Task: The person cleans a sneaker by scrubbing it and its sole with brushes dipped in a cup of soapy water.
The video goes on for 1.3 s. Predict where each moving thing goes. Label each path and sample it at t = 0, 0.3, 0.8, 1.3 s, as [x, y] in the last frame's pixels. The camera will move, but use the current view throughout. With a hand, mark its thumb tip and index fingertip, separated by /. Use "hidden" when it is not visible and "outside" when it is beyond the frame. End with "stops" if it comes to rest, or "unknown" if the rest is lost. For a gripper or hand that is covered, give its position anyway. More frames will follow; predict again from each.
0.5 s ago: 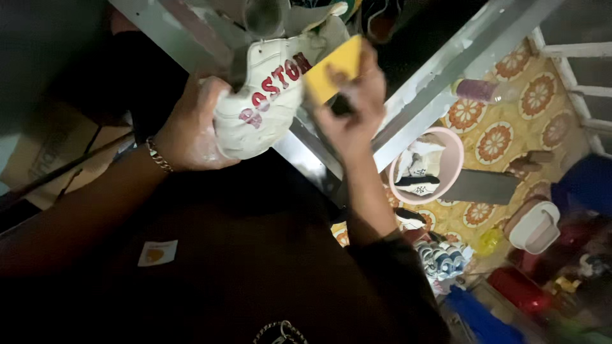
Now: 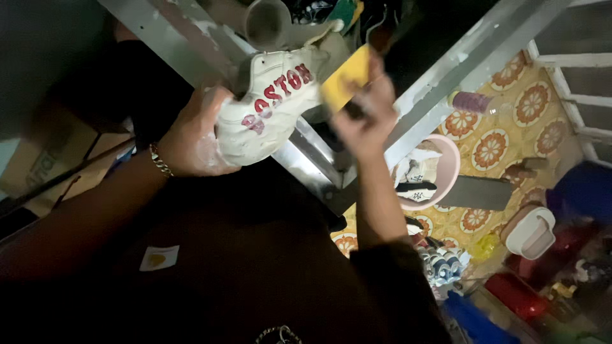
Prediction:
white sneaker with red BOSTON lettering: [273, 101] [271, 100] [212, 37] [208, 41]
yellow scrub brush: [346, 78] [345, 78] [304, 33] [304, 33]
left hand: [251, 165]/[240, 104] [246, 159]/[230, 113] [211, 120]/[180, 68] [195, 88]/[171, 90]
right hand: [329, 99]/[346, 81] [329, 102]/[344, 82] outside outside

